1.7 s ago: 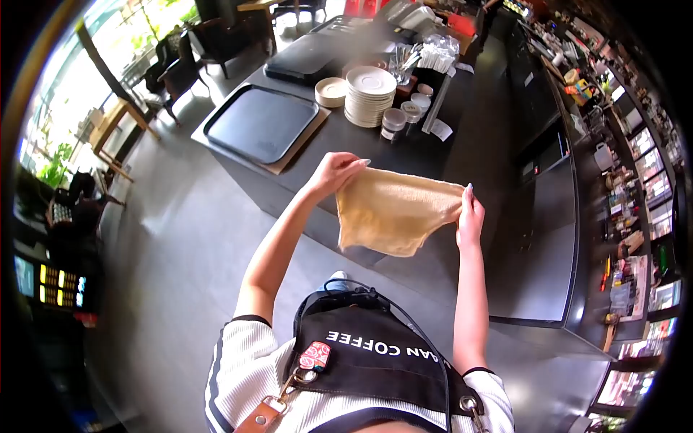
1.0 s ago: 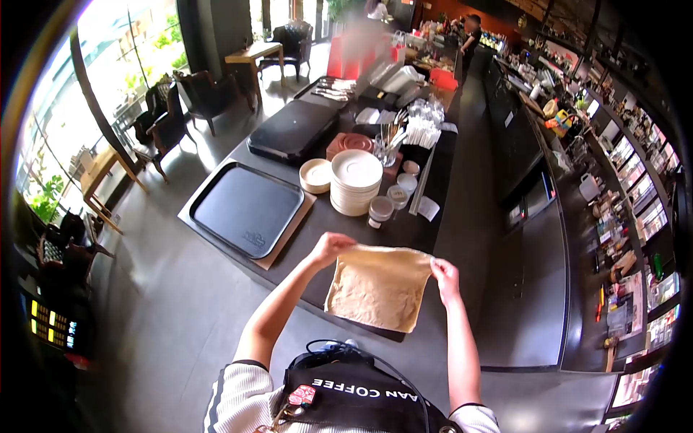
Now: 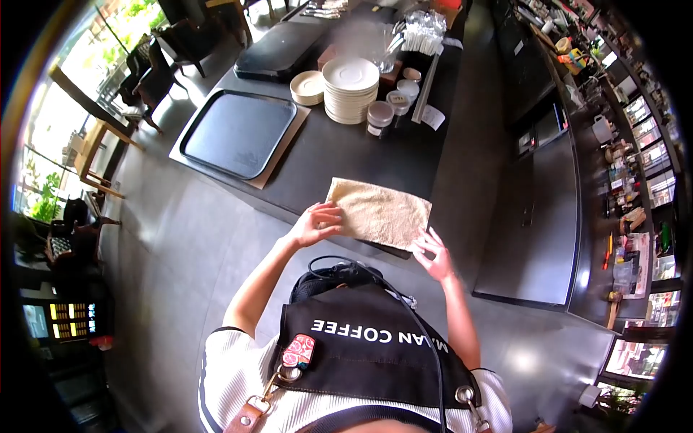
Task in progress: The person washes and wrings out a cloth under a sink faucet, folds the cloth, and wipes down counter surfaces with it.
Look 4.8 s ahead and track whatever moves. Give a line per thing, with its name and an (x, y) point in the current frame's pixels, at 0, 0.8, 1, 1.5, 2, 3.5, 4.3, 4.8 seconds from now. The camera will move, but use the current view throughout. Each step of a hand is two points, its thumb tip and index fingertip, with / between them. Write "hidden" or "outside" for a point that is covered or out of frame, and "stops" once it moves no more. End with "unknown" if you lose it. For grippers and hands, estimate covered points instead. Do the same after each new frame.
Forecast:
beige cloth: (379, 213) (385, 214) (402, 224) (406, 221) (404, 219) (397, 214) (393, 209) (377, 206)
left hand: (335, 229)/(338, 219) (375, 177)/(367, 175) (420, 193)/(416, 194) (393, 197)/(395, 187) (393, 192)/(391, 185) (376, 246)/(394, 230) (399, 162)/(387, 172) (346, 203)/(349, 202)
right hand: (418, 251)/(416, 243) (410, 224)/(410, 218) (429, 216)/(418, 212) (429, 230)/(430, 235) (422, 227)/(432, 222) (409, 219)/(412, 201) (420, 192)/(411, 188) (381, 221)/(388, 201)

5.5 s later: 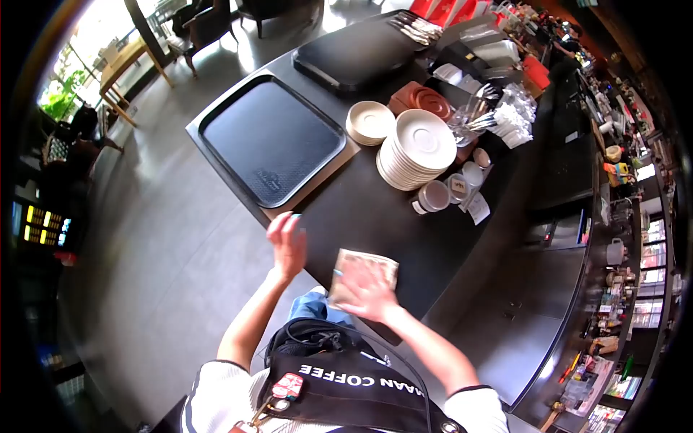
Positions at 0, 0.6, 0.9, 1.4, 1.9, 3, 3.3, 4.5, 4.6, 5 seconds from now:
beige cloth: (364, 280) (361, 185) (395, 254) (366, 237) (444, 263) (384, 305) (430, 269) (418, 303) stops
left hand: (302, 234)/(296, 217) (314, 240)/(312, 227) (312, 236)/(311, 228) (311, 238)/(309, 231) (310, 238)/(306, 232) (290, 262)/(289, 255) (340, 253)/(343, 245) (431, 220)/(417, 205) (433, 223)/(419, 208) (421, 236)/(414, 220)
right hand: (342, 307)/(342, 274) (341, 189)/(351, 167) (374, 266)/(379, 243) (347, 252)/(349, 227) (433, 253)/(452, 242) (353, 317)/(369, 290) (408, 266)/(430, 246) (397, 310)/(410, 291) (396, 310)/(410, 292) (392, 312)/(401, 291)

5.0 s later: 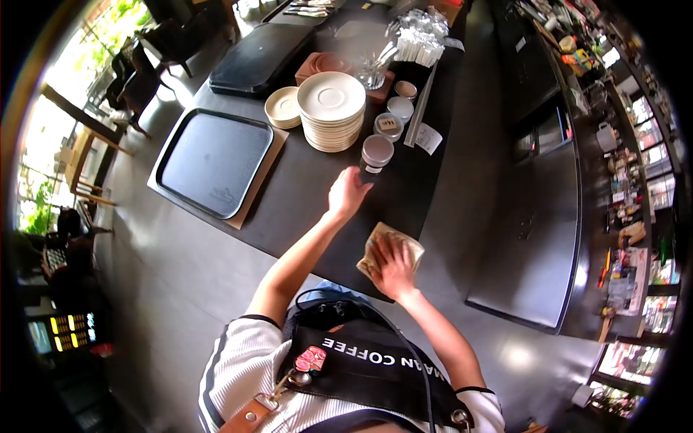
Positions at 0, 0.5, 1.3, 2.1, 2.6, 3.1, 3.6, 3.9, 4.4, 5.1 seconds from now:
beige cloth: (391, 254) (340, 210) (477, 359) outside (531, 427) (563, 404) (589, 397) (583, 404) (598, 397) (615, 374)
left hand: (370, 186)/(358, 174) (282, 222)/(287, 230) (420, 252)/(413, 264) (527, 366)/(526, 365) (572, 373)/(572, 372) (582, 344)/(582, 342) (604, 369)/(602, 369) (596, 370)/(596, 369) (613, 367)/(614, 366) (613, 339)/(616, 336)
right hand: (372, 270)/(373, 246) (320, 220)/(319, 201) (486, 374)/(490, 359) outside outside/(535, 429) (564, 412)/(568, 402) (589, 403)/(591, 398) (583, 410)/(586, 404) (599, 402)/(601, 396) (617, 375)/(616, 372)

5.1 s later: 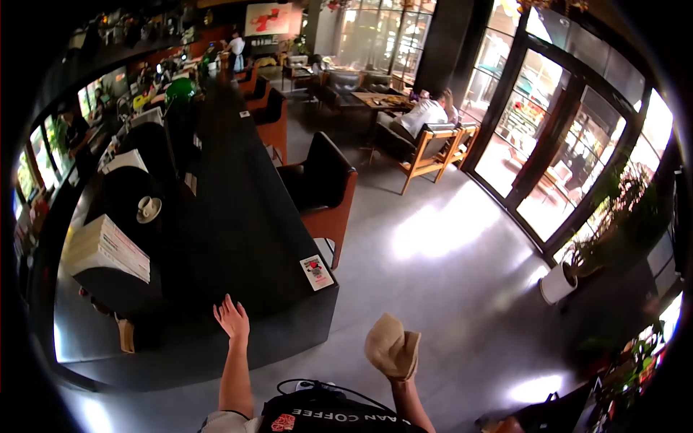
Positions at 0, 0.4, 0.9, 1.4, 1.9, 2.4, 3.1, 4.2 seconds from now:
beige cloth: (392, 346) (366, 313) (324, 274) (290, 282) (286, 284) (288, 286) (285, 291) (287, 285)
right hand: (418, 335)/(397, 333) (364, 305)/(368, 304) (337, 260)/(323, 256) (284, 282)/(283, 281) (275, 306)/(272, 278) stops

